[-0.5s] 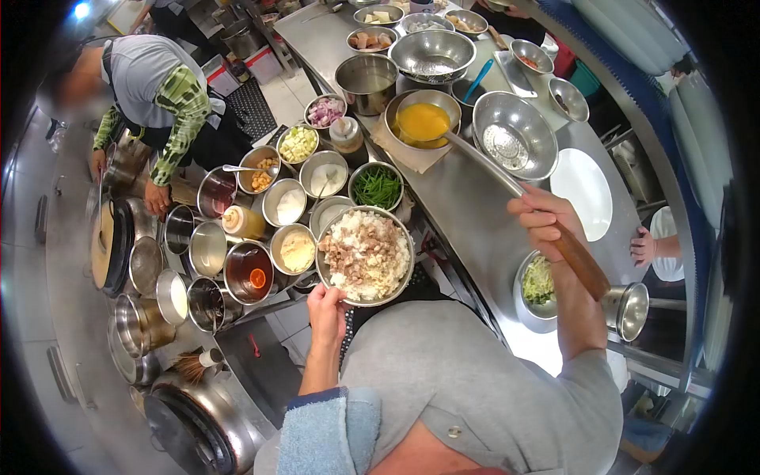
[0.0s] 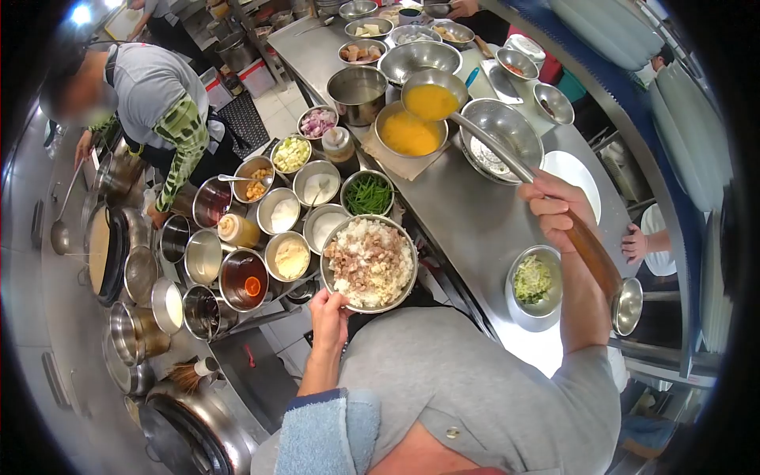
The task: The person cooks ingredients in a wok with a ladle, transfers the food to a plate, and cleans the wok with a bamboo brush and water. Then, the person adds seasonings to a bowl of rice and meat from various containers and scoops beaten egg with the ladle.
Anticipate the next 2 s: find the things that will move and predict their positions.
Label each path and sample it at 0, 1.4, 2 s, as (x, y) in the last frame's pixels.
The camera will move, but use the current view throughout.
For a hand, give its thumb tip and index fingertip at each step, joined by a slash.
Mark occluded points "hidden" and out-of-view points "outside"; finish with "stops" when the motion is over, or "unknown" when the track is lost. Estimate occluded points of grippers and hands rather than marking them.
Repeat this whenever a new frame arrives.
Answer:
metal ladle with wooden handle: (503, 156) (513, 119) (556, 243)
steel bowl of rice and meat: (369, 262) (383, 160) (417, 145)
left hand: (343, 294)/(345, 287) (354, 181)/(355, 179) (395, 169)/(396, 165)
right hand: (542, 178)/(535, 172) (566, 141)/(567, 155) (616, 285)/(586, 267)

